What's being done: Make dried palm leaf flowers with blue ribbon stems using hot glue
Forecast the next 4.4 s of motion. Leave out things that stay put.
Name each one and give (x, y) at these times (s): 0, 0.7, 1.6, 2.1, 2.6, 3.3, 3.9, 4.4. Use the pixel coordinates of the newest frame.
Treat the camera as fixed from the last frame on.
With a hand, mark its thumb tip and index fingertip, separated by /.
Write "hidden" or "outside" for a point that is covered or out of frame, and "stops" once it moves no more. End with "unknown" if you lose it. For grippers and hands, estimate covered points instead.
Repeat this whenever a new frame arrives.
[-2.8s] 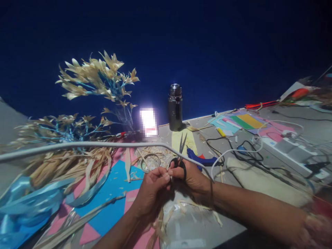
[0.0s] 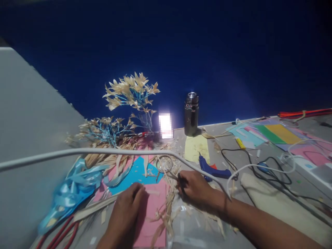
black-handled scissors: (179, 181) (186, 163) (186, 164) (191, 163) (191, 162) (176, 184) (177, 185) (180, 176)
long dried palm leaf strip: (169, 197) (157, 164) (166, 183) (178, 193) (178, 199) (161, 192) (162, 192) (163, 194)
left hand: (146, 187)/(145, 196) (154, 167)/(150, 176) (172, 186)/(166, 195) (183, 202)/(177, 207) (175, 199)/(173, 208) (167, 181)/(160, 187) (168, 184)/(161, 190) (170, 185)/(163, 189)
right hand: (180, 187)/(182, 188) (177, 173)/(177, 174) (177, 171)/(178, 174) (182, 174)/(184, 172) (182, 173)/(185, 176) (173, 198)/(181, 202) (176, 194)/(179, 206) (173, 190)/(178, 191)

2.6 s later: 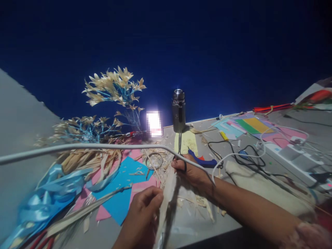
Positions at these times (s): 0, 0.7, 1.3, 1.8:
black-handled scissors: (179, 154) (165, 178) (166, 178) (169, 169)
long dried palm leaf strip: (168, 192) (150, 187) (151, 187) (152, 189)
left hand: (165, 191)/(163, 201) (156, 175)/(149, 182) (157, 177)/(150, 185) (159, 178)/(152, 184)
right hand: (171, 165)/(174, 169) (162, 191)/(171, 195) (165, 185)/(169, 198) (162, 182)/(167, 184)

